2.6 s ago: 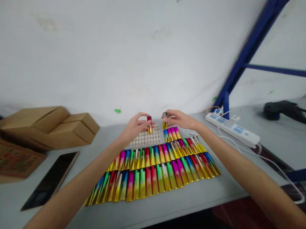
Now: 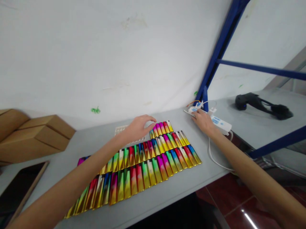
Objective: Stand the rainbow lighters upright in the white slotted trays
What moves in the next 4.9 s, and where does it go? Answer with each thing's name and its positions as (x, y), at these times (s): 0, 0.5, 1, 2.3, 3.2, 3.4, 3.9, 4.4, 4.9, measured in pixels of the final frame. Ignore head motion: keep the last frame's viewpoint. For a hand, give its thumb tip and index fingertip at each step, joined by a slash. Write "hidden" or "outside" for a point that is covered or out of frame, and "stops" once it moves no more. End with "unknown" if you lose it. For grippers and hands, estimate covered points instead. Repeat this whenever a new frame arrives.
blue and gold lighter: (152, 134) (152, 134) (152, 134) (149, 130) (125, 142) (124, 146) (113, 152) (114, 152) (132, 136)
white charging cable: (209, 137) (207, 126) stops
left hand: (156, 124)/(157, 124) (101, 143)/(104, 140) (118, 141)/(121, 134) (107, 142)/(112, 139) (132, 143)/(133, 147) (133, 146)/(130, 152) (122, 147)/(111, 160) (124, 145)/(112, 160) (134, 133)/(133, 134)
right hand: (193, 117)/(192, 114) (219, 144)/(213, 140) (181, 126)/(179, 126) (147, 134)/(148, 126) (123, 140)/(131, 138) (127, 139)/(131, 140) (145, 132)/(148, 134) (146, 130)/(150, 135) (162, 120)/(165, 125)

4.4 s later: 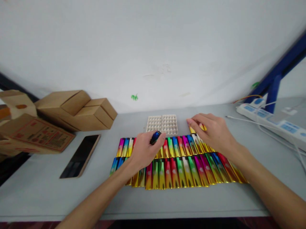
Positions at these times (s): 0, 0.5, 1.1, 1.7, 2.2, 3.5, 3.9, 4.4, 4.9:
blue and gold lighter: (154, 138) (171, 125) (174, 111) stops
magenta and gold lighter: (191, 125) (191, 125) (191, 125) (191, 125) (191, 125) (189, 123) (188, 122) (188, 117) (176, 120)
left hand: (165, 133)/(151, 146) (174, 122)/(171, 124) (178, 111)/(170, 111) (181, 110)/(173, 109) (181, 112)/(172, 111) (194, 126)/(188, 118) (193, 121)/(189, 119) (189, 122)/(187, 124) (182, 122)/(180, 123)
right hand: (189, 122)/(191, 128) (209, 113)/(209, 120) (211, 113)/(210, 120) (210, 113)/(210, 120) (210, 113)/(210, 120) (210, 113)/(211, 120) (207, 117)/(205, 118) (206, 117)/(204, 119) (204, 121)/(202, 122)

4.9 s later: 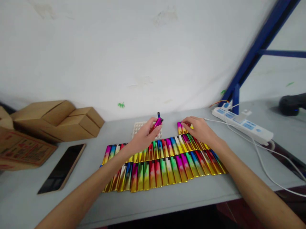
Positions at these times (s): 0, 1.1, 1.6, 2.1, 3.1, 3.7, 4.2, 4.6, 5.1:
magenta and gold lighter: (157, 125) (132, 141) (134, 142) (139, 128) (156, 115) (155, 115) (158, 117) (165, 119) (165, 119)
white slotted tray: (157, 135) (157, 135) (157, 135) (157, 135) (157, 135) (157, 135) (157, 135) (157, 130) (159, 123)
left hand: (162, 127)/(161, 128) (143, 138)/(136, 148) (144, 139)/(136, 149) (143, 129)/(144, 132) (158, 114)/(155, 114) (157, 115)/(157, 110) (158, 119)/(159, 111) (157, 134)/(160, 128) (165, 131)/(165, 132)
right hand: (183, 125)/(182, 125) (181, 127)/(180, 128) (181, 127)/(181, 128) (179, 128)/(178, 129) (182, 124)/(181, 127) (175, 134)/(173, 134) (177, 131)/(175, 131) (183, 125)/(180, 126) (183, 125)/(181, 126)

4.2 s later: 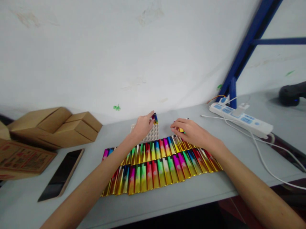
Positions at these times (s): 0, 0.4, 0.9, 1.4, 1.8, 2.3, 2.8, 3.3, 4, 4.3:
magenta and gold lighter: (153, 118) (161, 120) stops
magenta and gold lighter: (177, 127) (177, 127) (177, 127) (177, 125) (176, 125) (171, 118) (164, 127) (173, 129) stops
white slotted tray: (153, 133) (153, 131) (156, 124) (157, 125) (157, 125) (154, 127) stops
left hand: (154, 119)/(155, 112) (153, 135)/(156, 128) (161, 131)/(162, 132) (154, 130)/(156, 131) (151, 132)/(154, 129) (149, 139)/(153, 133) (149, 143)/(152, 134) (150, 145)/(152, 134) stops
right hand: (173, 130)/(171, 131) (178, 124)/(176, 125) (179, 124)/(177, 125) (174, 128)/(175, 120) (172, 129)/(174, 121) (170, 122)/(170, 120) (166, 126)/(164, 134) (164, 131)/(176, 135) (165, 129)/(176, 133) (167, 130)/(175, 134)

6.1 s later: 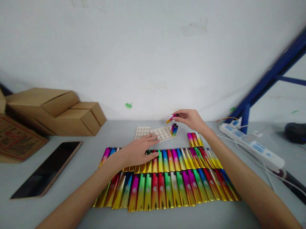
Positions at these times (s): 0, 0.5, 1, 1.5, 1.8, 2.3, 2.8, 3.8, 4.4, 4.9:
magenta and gold lighter: (172, 118) (174, 118) (174, 120) (172, 126) stops
magenta and gold lighter: (191, 140) (191, 140) (191, 140) (191, 140) (191, 140) (191, 140) (191, 140) (191, 140) (191, 138) (186, 131)
right hand: (173, 119)/(172, 116) (172, 118)/(175, 117) (170, 119)/(168, 118) (173, 121)/(168, 120) (174, 121)/(169, 120) (173, 123)/(170, 123) (173, 123)/(170, 126) (185, 127)/(184, 124) (190, 143)/(189, 133) (183, 133)/(181, 133)

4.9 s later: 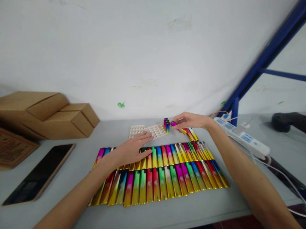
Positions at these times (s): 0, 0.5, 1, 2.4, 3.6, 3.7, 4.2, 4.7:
magenta and gold lighter: (177, 127) (175, 133) (177, 133) (176, 129) (161, 115) stops
right hand: (174, 128)/(173, 129) (172, 128)/(173, 139) (172, 125)/(180, 137) (174, 119)/(167, 128) (159, 114)/(161, 113) (161, 116)/(162, 116) (163, 116)/(163, 112) (163, 113)/(160, 108)

